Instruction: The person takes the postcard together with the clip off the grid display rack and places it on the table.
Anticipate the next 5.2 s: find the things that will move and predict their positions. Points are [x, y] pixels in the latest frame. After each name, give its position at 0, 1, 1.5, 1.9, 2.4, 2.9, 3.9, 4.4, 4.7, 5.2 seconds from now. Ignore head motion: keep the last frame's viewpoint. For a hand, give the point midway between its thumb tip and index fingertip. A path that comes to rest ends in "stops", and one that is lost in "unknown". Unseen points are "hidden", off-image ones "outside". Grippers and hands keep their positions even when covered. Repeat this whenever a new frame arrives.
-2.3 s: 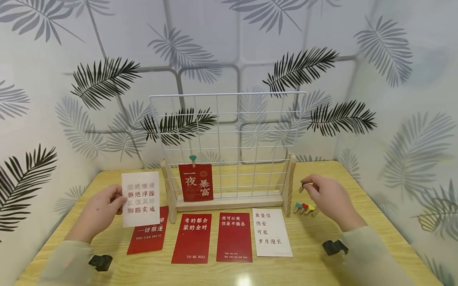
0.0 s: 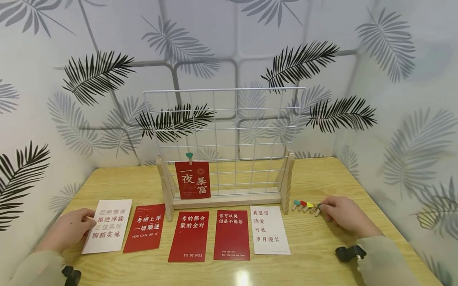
left hand: [108, 212] [114, 204] [122, 198] [123, 196] [130, 194] [142, 190] [165, 190] [174, 188] [177, 185] [180, 180]
right hand: [313, 203] [312, 197] [308, 193] [303, 190] [296, 188] [284, 187] [266, 182] [256, 179] [246, 178] [230, 173]

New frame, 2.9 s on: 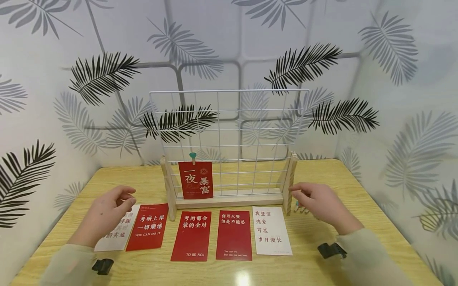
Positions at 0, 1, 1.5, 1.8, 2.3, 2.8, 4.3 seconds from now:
left hand: [145, 190] [168, 190] [177, 187] [180, 184] [183, 180] [184, 179] [187, 172]
right hand: [286, 188] [268, 182] [258, 179] [249, 178] [233, 174] [222, 170] [197, 158]

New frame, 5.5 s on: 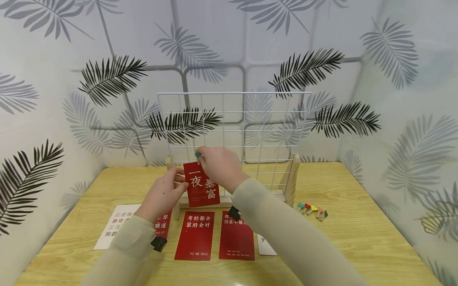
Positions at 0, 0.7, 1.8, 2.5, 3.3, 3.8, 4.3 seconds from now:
red postcard with large 一夜暴富 lettering: [202, 184] [203, 186] [201, 189] [200, 191] [196, 193] [196, 194] [189, 196]
wooden clip with teal heart: [198, 157] [198, 158] [201, 162] [208, 162] [220, 163] [225, 164] [235, 165]
left hand: [192, 175] [192, 176] [191, 179] [190, 179] [186, 181] [185, 181] [180, 183]
right hand: [201, 155] [201, 155] [204, 158] [211, 157] [222, 160] [227, 161] [236, 161]

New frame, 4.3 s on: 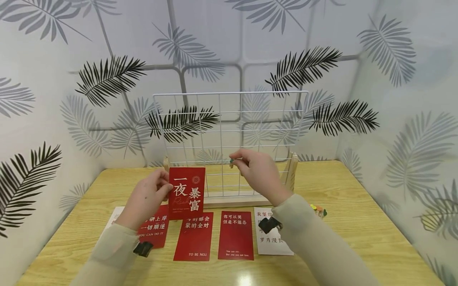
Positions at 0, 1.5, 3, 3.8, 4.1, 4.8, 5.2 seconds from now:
red postcard with large 一夜暴富 lettering: [187, 193] [157, 192] [137, 187] [144, 183] [148, 181] [155, 182] [159, 182]
wooden clip with teal heart: [232, 163] [273, 165] [312, 186] [320, 196] [324, 199] [327, 206] [330, 209]
left hand: [177, 180] [149, 179] [131, 174] [138, 170] [142, 169] [151, 168] [156, 168]
right hand: [232, 159] [271, 161] [307, 178] [314, 188] [317, 191] [320, 199] [322, 202]

